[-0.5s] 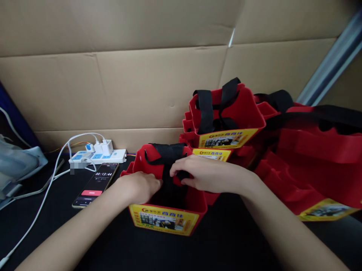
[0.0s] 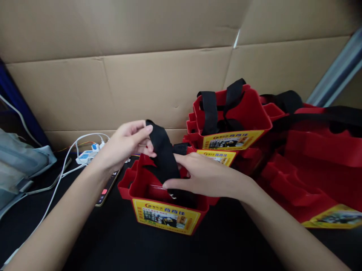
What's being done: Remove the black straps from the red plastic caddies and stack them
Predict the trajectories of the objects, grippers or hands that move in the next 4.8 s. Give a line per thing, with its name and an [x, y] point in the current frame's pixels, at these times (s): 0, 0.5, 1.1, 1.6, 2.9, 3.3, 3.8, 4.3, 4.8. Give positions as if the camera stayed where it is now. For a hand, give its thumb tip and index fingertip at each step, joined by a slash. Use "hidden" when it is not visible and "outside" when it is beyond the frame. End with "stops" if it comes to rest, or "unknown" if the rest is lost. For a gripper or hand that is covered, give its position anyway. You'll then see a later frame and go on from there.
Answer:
black strap with metal rings: [163, 154] [152, 139] [159, 160] [166, 159] [167, 161] [165, 162] [169, 168] [178, 173] [166, 150]
left hand: [156, 127]/[156, 136] [146, 117]/[151, 122] [151, 165]/[152, 164] [159, 169]/[159, 169] [161, 161]/[161, 162] [155, 161]/[159, 157] [145, 145]/[147, 141] [160, 156]/[169, 147] [120, 125]/[127, 121]
right hand: [165, 182]/[173, 173] [154, 168]/[154, 154] [160, 175]/[153, 159] [164, 157]/[164, 124] [164, 161]/[157, 151] [163, 161]/[163, 161] [193, 186]/[200, 183] [166, 158]/[159, 141] [193, 150]/[184, 147]

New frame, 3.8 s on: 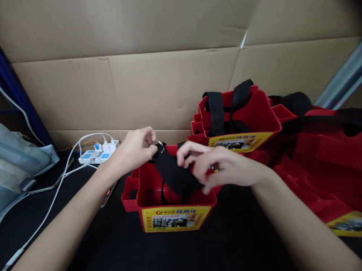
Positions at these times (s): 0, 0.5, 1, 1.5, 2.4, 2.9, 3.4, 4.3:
red plastic caddy with yellow label: [173, 194] [173, 194] [173, 194] [173, 194] [167, 189] [165, 186] [162, 187] [154, 194]
black strap with metal rings: [173, 169] [184, 175] [171, 140] [222, 178] [203, 177] [179, 208] [199, 181] [158, 205]
left hand: [150, 146]/[152, 142] [167, 158]/[176, 149] [125, 125]/[132, 121] [116, 152]/[122, 145] [154, 145]/[155, 150] [157, 145]/[157, 150] [156, 147]/[154, 152] [150, 156]/[149, 159]
right hand: [202, 189]/[210, 186] [173, 160]/[166, 142] [202, 152]/[192, 149] [245, 196]/[234, 196] [270, 200]/[255, 217] [171, 205]/[181, 213] [192, 162]/[192, 173] [228, 186]/[212, 172]

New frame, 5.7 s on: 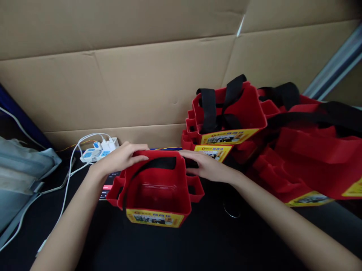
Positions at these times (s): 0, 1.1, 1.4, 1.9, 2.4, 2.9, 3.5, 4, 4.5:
red plastic caddy with yellow label: [156, 190] [149, 149] [146, 146] [140, 150] stops
red plastic caddy with yellow label: [228, 115] [228, 115] [228, 115] [228, 115] [228, 115] [232, 106] [167, 187] [168, 188] [169, 190]
black strap with metal rings: [156, 164] [244, 212] [247, 216] [161, 219] [99, 210] [56, 203] [65, 197] stops
black strap with metal rings: [219, 107] [219, 107] [219, 107] [219, 107] [219, 107] [226, 91] [163, 167] stops
left hand: [149, 158]/[149, 160] [143, 157]/[146, 146] [136, 154]/[139, 149] [167, 236]/[166, 181] unknown
right hand: [186, 169]/[174, 156] [249, 222]/[227, 188] [249, 234]/[232, 203] [171, 212]/[157, 210] [182, 160]/[177, 132] [232, 124]/[228, 121] [175, 210]/[169, 208] [185, 180]/[186, 187] [178, 169]/[169, 146]

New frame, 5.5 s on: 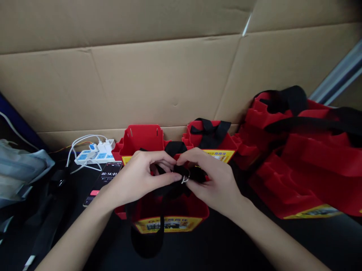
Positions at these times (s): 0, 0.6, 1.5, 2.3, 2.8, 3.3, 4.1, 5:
black strap with metal rings: [173, 184] [170, 174] [170, 188] [176, 166] [175, 179] [185, 154] [195, 150] [155, 170]
left hand: [182, 175]/[181, 170] [167, 159]/[164, 160] [188, 189]/[181, 186] [171, 151]/[169, 147] [184, 177]/[184, 176] [178, 170]/[173, 145] [127, 170]/[133, 166] [151, 156]/[146, 162]
right hand: [186, 170]/[180, 166] [187, 174]/[193, 174] [192, 188]/[193, 192] [187, 178]/[191, 172] [186, 182]/[181, 178] [182, 165]/[184, 137] [250, 116]/[256, 119] [154, 178]/[153, 166]

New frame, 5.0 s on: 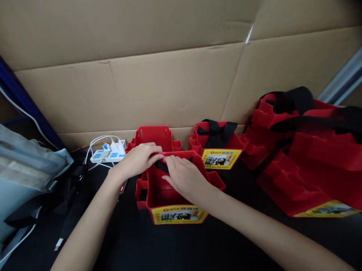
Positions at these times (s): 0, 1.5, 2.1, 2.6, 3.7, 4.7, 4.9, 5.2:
red plastic caddy with yellow label: [176, 192] [180, 192] [163, 196] [163, 196] [162, 197] [166, 198] [163, 199] [145, 112]
black strap with metal rings: [167, 166] hidden [193, 195] [180, 193] [170, 199] [237, 190] [229, 187] [189, 194]
left hand: [163, 153]/[158, 159] [160, 157]/[157, 162] [159, 165]/[158, 169] [158, 166]/[155, 167] [158, 166]/[157, 168] [162, 181]/[166, 160] [160, 236]/[162, 228] [145, 145]/[139, 143]

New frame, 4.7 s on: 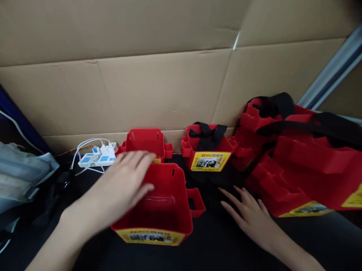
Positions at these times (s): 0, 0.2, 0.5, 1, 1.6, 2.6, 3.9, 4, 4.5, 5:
red plastic caddy with yellow label: [154, 205] [152, 205] [130, 115] [147, 127] stops
red plastic caddy with yellow label: [208, 149] [208, 149] [208, 149] [208, 149] [208, 149] [203, 195] [179, 219] [183, 226] [173, 224] [178, 236]
black strap with metal rings: [226, 192] [218, 189] [179, 198] [178, 200] [149, 227] [9, 179] [25, 237] stops
black strap with metal rings: [208, 136] [208, 136] [208, 136] [208, 136] [208, 136] [203, 174] [174, 197] [169, 187] [161, 170] [175, 194]
left hand: [150, 187]/[156, 164] [148, 245]/[150, 236] [131, 150]/[125, 148] [144, 138]/[143, 136] [159, 162]/[162, 137] [18, 173]/[17, 165] [162, 204]/[178, 207] [165, 187]/[174, 188] [155, 148]/[157, 144] [177, 177]/[177, 170]
right hand: [225, 200]/[221, 186] [208, 212]/[206, 191] [192, 214]/[183, 198] [192, 213]/[183, 198] [165, 235]/[156, 209] [218, 209]/[206, 206] [195, 209]/[183, 194] [192, 207]/[179, 176] [187, 173]/[181, 173] [174, 175]/[180, 183]

